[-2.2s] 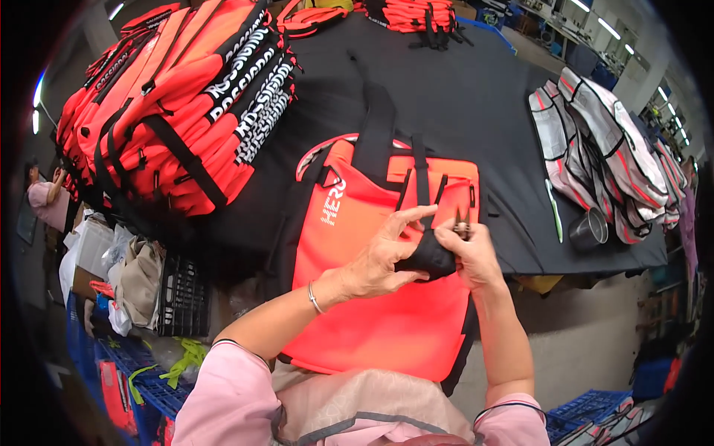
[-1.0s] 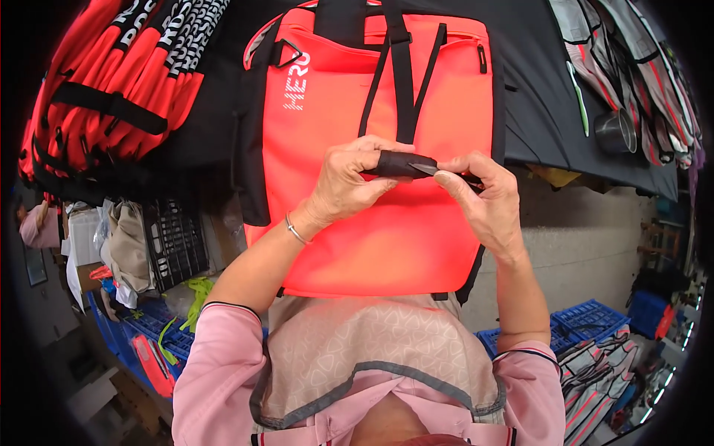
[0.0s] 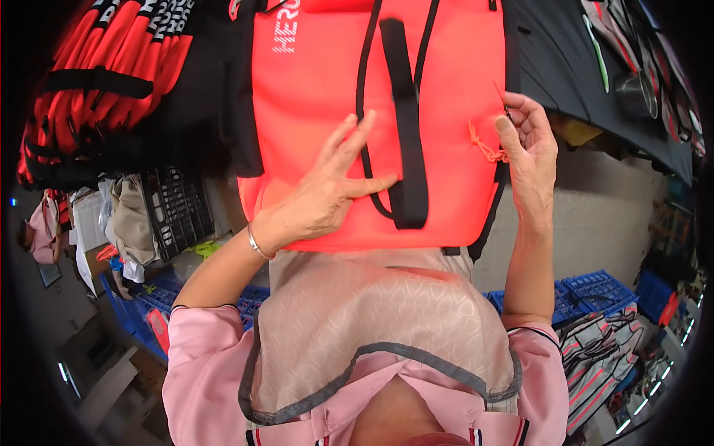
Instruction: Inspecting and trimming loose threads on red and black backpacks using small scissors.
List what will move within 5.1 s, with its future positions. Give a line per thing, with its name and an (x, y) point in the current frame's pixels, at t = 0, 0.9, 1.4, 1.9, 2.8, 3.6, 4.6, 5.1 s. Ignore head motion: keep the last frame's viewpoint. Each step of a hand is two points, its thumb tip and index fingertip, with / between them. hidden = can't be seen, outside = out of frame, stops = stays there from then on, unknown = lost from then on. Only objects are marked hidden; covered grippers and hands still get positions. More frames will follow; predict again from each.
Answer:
small thread scissors: (507, 110) (456, 171) (461, 143) (451, 136) (433, 178) (432, 174) (434, 163) (435, 178)
left hand: (341, 180)/(383, 174) (387, 164)/(389, 156) (384, 182)/(399, 168) (396, 189)/(404, 177) (387, 171)/(401, 174) (384, 166)/(401, 175) (382, 163)/(401, 170) (386, 172)/(401, 167)
right hand: (497, 110)/(500, 102) (434, 182)/(444, 169) (430, 145)/(433, 149) (422, 140)/(427, 145) (426, 186)/(440, 171) (424, 181)/(437, 168) (427, 171)/(431, 160) (424, 187)/(441, 172)

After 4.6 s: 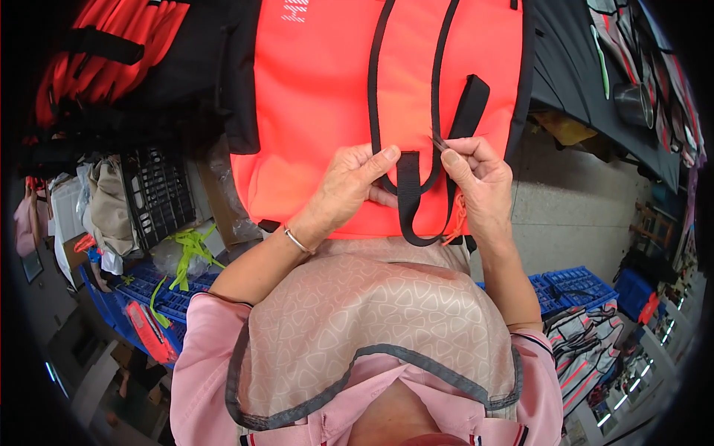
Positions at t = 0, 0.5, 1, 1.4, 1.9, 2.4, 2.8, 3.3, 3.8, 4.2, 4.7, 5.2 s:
small thread scissors: (447, 151) (449, 165) (449, 164) (448, 163) (446, 162) (448, 161) (445, 158) (442, 154) (446, 163) (439, 165) (472, 142) (474, 112)
left hand: (394, 146)/(410, 155) (400, 156)/(412, 152) (400, 160)/(410, 151) (401, 160)/(396, 177) (396, 156)/(409, 152) (399, 155)/(412, 153) (398, 155)/(409, 152) (395, 152)/(410, 159) (410, 189)/(411, 167) (407, 188)/(410, 167) (415, 194)/(417, 165) (403, 156)/(431, 151)
right hand: (441, 158)/(444, 147) (437, 174)/(455, 160) (437, 171)/(456, 159) (438, 170)/(457, 156) (435, 170)/(452, 154) (438, 170)/(455, 154) (438, 167)/(453, 149) (433, 160)/(444, 145) (438, 173)/(455, 154) (435, 173)/(451, 160) (445, 152)/(463, 123) (457, 109)/(466, 98)

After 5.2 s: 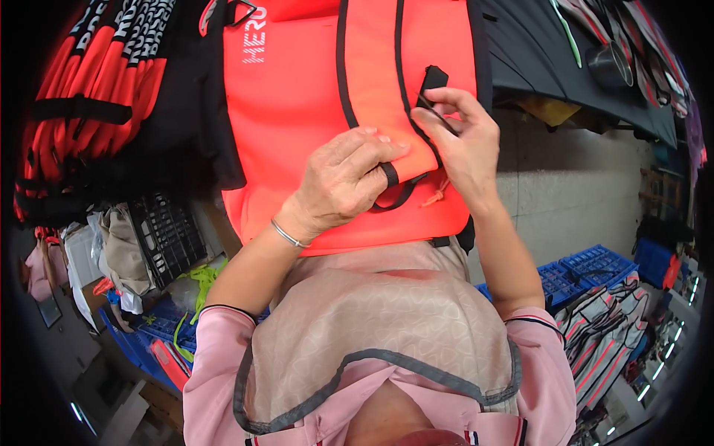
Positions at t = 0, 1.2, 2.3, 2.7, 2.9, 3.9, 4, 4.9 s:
small thread scissors: (436, 114) (418, 179) (448, 157) (446, 156) (448, 156) (431, 144) (423, 139) (441, 149)
left hand: (376, 170)/(399, 161) (386, 170)/(391, 163) (386, 154)/(410, 135) (389, 153)/(409, 137) (388, 153)/(408, 135) (387, 156)/(403, 141) (386, 156)/(402, 142) (392, 150)/(404, 130)
right hand: (419, 115)/(426, 102) (428, 164)/(437, 159) (441, 162)/(454, 156) (439, 158)/(453, 156) (440, 155)/(452, 156) (425, 150)/(432, 137) (426, 146)/(432, 133) (429, 152)/(445, 147)

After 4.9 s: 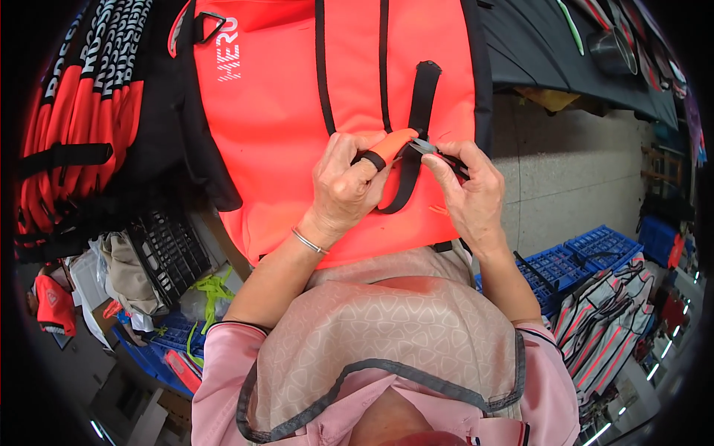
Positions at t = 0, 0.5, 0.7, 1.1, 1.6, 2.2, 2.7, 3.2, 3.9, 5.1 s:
small thread scissors: (438, 155) (448, 152) (438, 150) (441, 159) (406, 232) (415, 60) (412, 75) (416, 191) (404, 186) (459, 208)
left hand: (386, 159)/(397, 138) (384, 159)/(394, 141) (387, 160)/(391, 140) (366, 132)/(368, 146) (360, 120)/(367, 150) (372, 137)/(380, 148) (385, 149)/(373, 171) (382, 147)/(387, 162) (391, 165)/(375, 185) (393, 168)/(371, 181)
right hand: (426, 160)/(442, 152) (429, 157)/(442, 149) (428, 153)/(439, 147) (408, 166)/(433, 139) (399, 237)/(399, 177) (426, 63)/(421, 50) (402, 79)/(409, 64) (433, 174)/(410, 164) (413, 183)/(404, 177) (438, 213)/(439, 208)

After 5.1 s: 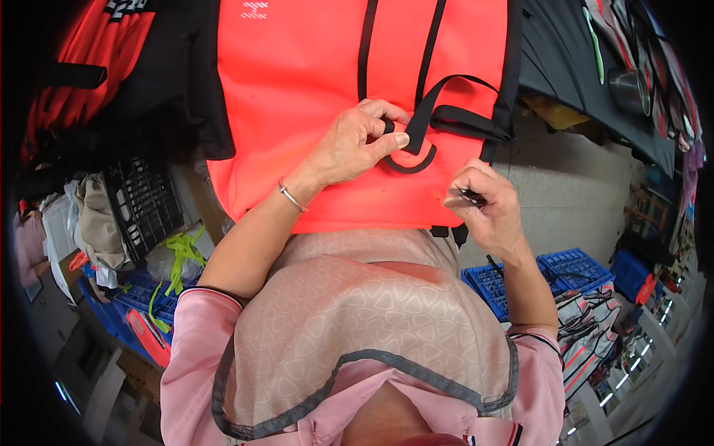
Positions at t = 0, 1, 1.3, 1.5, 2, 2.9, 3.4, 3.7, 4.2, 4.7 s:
red and black HERO backpack: (359, 84) (360, 83) (365, 79) (358, 77) (321, 59) (354, 62) (362, 56) (364, 63) (366, 52) (353, 62)
small thread scissors: (466, 196) (460, 207) (536, 136) (519, 101) (479, 16) outside outside outside outside outside
left hand: (405, 144)/(378, 153) (404, 140)/(376, 151) (412, 188)/(395, 181) (411, 221)/(402, 202) outside outside outside (342, 4)/outside outside outside
right hand: (444, 197)/(447, 192) (440, 213)/(446, 206) (505, 121)/(509, 118) (491, 94)/(498, 88) (489, 150)/(495, 149) outside outside outside outside outside

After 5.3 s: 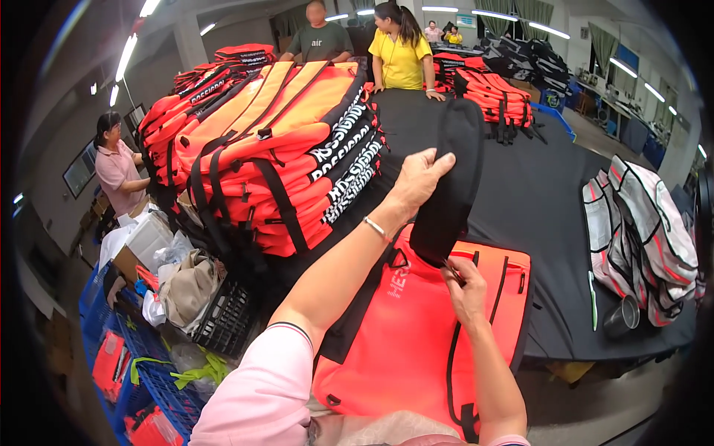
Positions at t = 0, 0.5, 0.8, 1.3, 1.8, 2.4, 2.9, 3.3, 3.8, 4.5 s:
small thread scissors: (454, 273) (492, 315) (491, 315) (480, 312) (476, 311) (490, 300) (449, 322) (464, 363) (447, 363) (449, 364)
left hand: (452, 157)/(453, 171) (424, 328)/(432, 322) (420, 336)/(428, 330) (421, 337)/(422, 331) (426, 338)/(425, 332) (443, 349)/(448, 327) (427, 362)/(432, 347) (424, 360)/(430, 348) stops
right hand: (450, 269)/(451, 262) (477, 309)/(480, 301) (474, 309)/(477, 302) (464, 309)/(469, 302) (461, 311)/(462, 304) (469, 302)/(476, 315) (437, 328)/(430, 335) (460, 360)/(464, 355) (443, 361)/(450, 360) (444, 363)/(449, 363)

